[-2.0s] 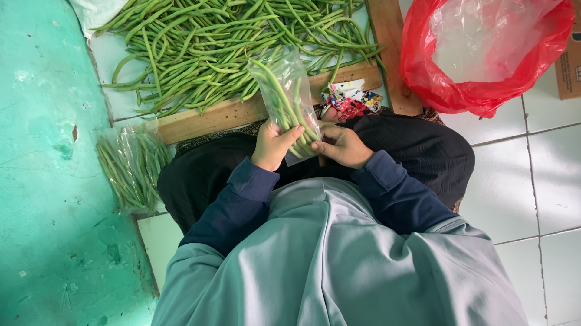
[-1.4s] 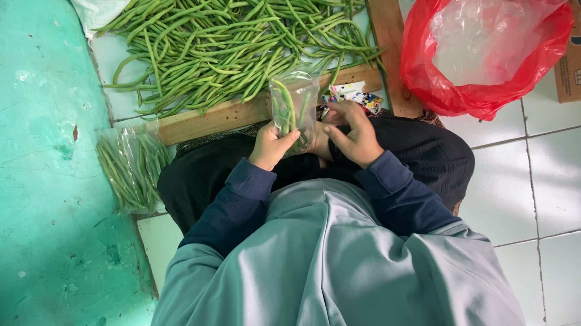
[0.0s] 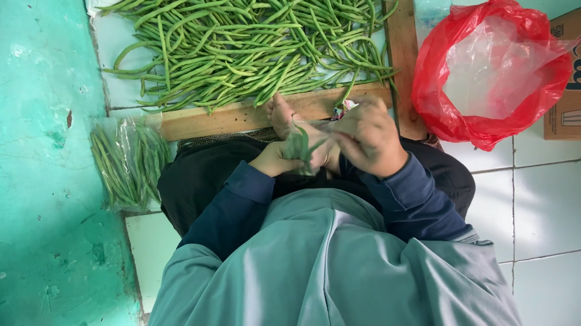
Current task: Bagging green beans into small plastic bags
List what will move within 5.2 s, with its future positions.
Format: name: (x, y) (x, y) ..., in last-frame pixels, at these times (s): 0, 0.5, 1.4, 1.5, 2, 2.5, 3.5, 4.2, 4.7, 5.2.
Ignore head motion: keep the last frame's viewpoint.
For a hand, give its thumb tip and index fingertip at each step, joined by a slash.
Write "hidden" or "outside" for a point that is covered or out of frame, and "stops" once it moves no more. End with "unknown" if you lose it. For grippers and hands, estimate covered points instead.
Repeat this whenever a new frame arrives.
small clear plastic bag of green beans: (306, 148) (249, 97) (250, 89) (255, 96) (276, 122) (292, 139) (293, 146) (288, 141) (228, 100) (219, 87)
long green bean: hidden hidden (347, 64) (355, 60) (413, 92) (378, 125) (303, 151) hidden hidden hidden
left hand: (307, 166)/(308, 157) (273, 113)/(267, 101) (274, 108)/(266, 96) (278, 116)/(270, 104) (283, 144)/(285, 132) (293, 160)/(297, 153) (296, 162)/(297, 151) (290, 160)/(289, 148) (247, 123)/(239, 114) (242, 107)/(236, 99)
right hand: (333, 134)/(339, 133) (327, 69)/(328, 65) (356, 76)/(358, 70) (374, 71)/(377, 67) (540, 120)/(519, 102) (496, 122)/(471, 107) (310, 117)/(309, 122) (317, 110)/(308, 104) (329, 83)/(326, 79) (325, 84)/(324, 79)

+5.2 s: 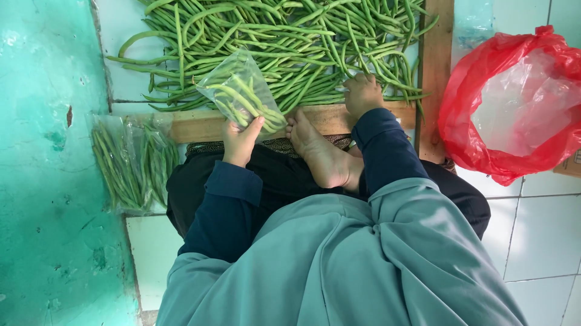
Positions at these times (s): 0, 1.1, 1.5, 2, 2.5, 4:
small clear plastic bag of green beans: (241, 93) (274, 119) (299, 139) (303, 146) (307, 148) (308, 172)
long green bean: hidden (385, 126) (404, 227) (358, 240) (363, 252) (314, 198)
left hand: (264, 117)/(258, 107) (286, 143)/(282, 127) (296, 160)/(292, 163) (297, 163)/(288, 170) (300, 165)/(290, 173) (304, 174)/(306, 166)
right hand: (347, 92)/(346, 86) (431, 130)/(436, 125) (505, 287)/(515, 265) (426, 270)/(435, 267) (428, 284)/(440, 273) (325, 195)/(329, 197)

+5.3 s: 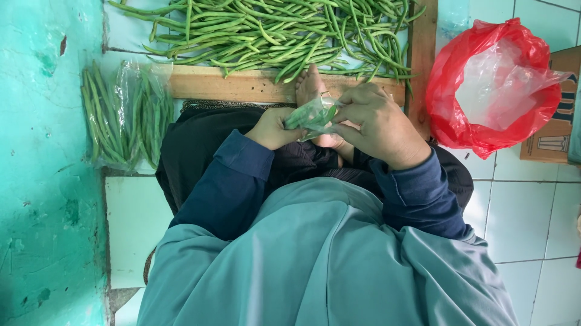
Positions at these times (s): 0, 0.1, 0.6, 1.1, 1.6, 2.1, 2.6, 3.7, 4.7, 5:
small clear plastic bag of green beans: (314, 117) (316, 117) (329, 125) (361, 118) (338, 101) (347, 116) (356, 123) (340, 137) (343, 145) (346, 145)
left hand: (304, 130)/(305, 125) (305, 133)/(304, 126) (318, 139)/(320, 127) (347, 120)/(344, 120) (327, 96)/(329, 95) (339, 127)/(335, 123) (342, 127)/(338, 130) (337, 134)/(333, 125) (337, 134)/(336, 131) (347, 141)/(344, 136)
right hand: (333, 125)/(335, 121) (331, 124)/(335, 120) (360, 130)/(363, 124) (419, 108)/(431, 72) (341, 131)/(344, 127) (350, 103)/(357, 102) (352, 135)/(366, 94) (344, 131)/(351, 128) (350, 135)/(353, 132) (353, 135)/(354, 131)

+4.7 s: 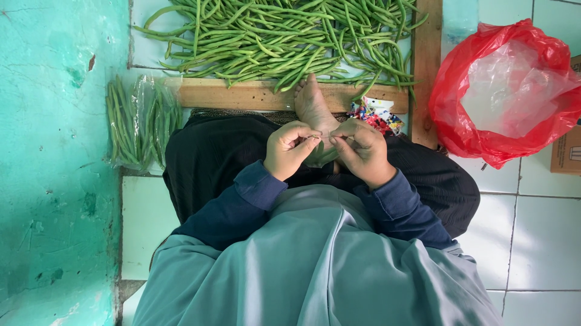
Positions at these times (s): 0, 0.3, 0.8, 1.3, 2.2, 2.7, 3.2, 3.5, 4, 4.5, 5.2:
small clear plastic bag of green beans: (324, 148) (327, 148) (330, 156) (333, 157) (334, 167) (334, 175) (327, 144) (319, 142) (331, 153) (315, 125) (325, 142)
left hand: (320, 138)/(319, 134) (329, 144)/(326, 139) (336, 146)/(334, 156) (337, 150)/(333, 162) (331, 151)/(328, 165) (330, 154)/(332, 167) (311, 131)/(317, 131) (303, 130)/(310, 127) (330, 170)/(333, 156) (316, 142)/(313, 137) (325, 155)/(320, 151)
right hand: (330, 138)/(333, 135) (333, 138)/(333, 134) (333, 150)/(333, 139) (338, 147)/(337, 140) (335, 152)/(335, 147) (407, 141)/(405, 140) (341, 156)/(342, 124) (335, 137)/(332, 137) (358, 140)/(353, 139) (330, 136)/(329, 135) (341, 129)/(344, 128)

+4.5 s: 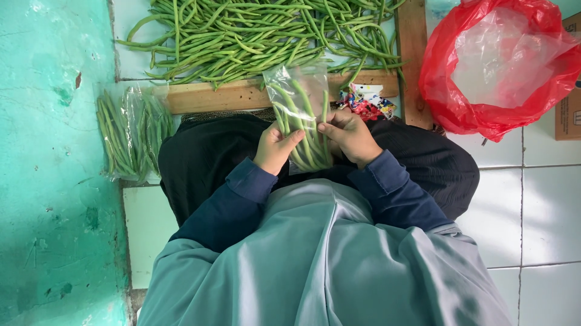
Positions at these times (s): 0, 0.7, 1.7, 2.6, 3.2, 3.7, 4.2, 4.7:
small clear plastic bag of green beans: (301, 116) (313, 132) (318, 139) (296, 126) (306, 106) (306, 105) (306, 109) (310, 118)
left hand: (304, 132)/(300, 128) (314, 145)/(310, 141) (312, 126)/(317, 126) (269, 102)/(279, 97) (305, 133)/(301, 126) (304, 132)/(301, 125) (300, 131)/(295, 123) (301, 131)/(294, 123)
right hand: (318, 125)/(317, 124) (327, 116)/(330, 115) (322, 120)/(325, 116) (311, 145)/(310, 138) (315, 120)/(314, 116) (315, 119)/(315, 121) (308, 130)/(310, 126) (310, 133)/(309, 131)

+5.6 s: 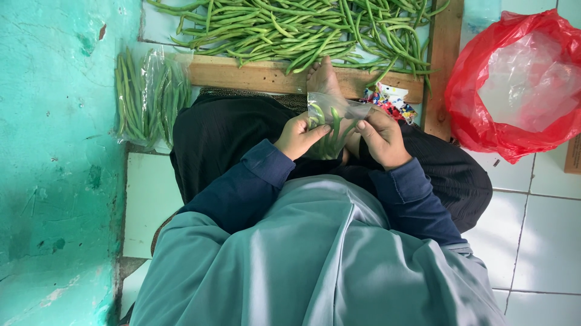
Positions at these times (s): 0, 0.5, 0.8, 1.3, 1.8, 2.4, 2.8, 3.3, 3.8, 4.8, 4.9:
small clear plastic bag of green beans: (330, 125) (331, 129) (332, 132) (323, 135) (319, 132) (321, 130) (334, 127) (331, 89) (164, 87) (140, 111) (137, 111)
left hand: (330, 127)/(325, 126) (334, 126)/(330, 121) (334, 123)/(331, 115) (325, 113)/(332, 107) (309, 106)/(322, 101) (302, 112)/(315, 81) (327, 120)/(327, 87) (302, 141)/(301, 121) (148, 141)/(135, 135) (139, 148)/(130, 159) (137, 148)/(128, 158)
right hand: (354, 118)/(352, 125) (345, 123)/(351, 121) (345, 126)/(351, 119) (341, 127)/(338, 125) (336, 124)/(333, 121) (311, 148)/(325, 110) (343, 124)/(343, 112) (363, 55)/(362, 33) (177, 36)/(172, 29) (158, 80)/(145, 60) (158, 80)/(143, 55)

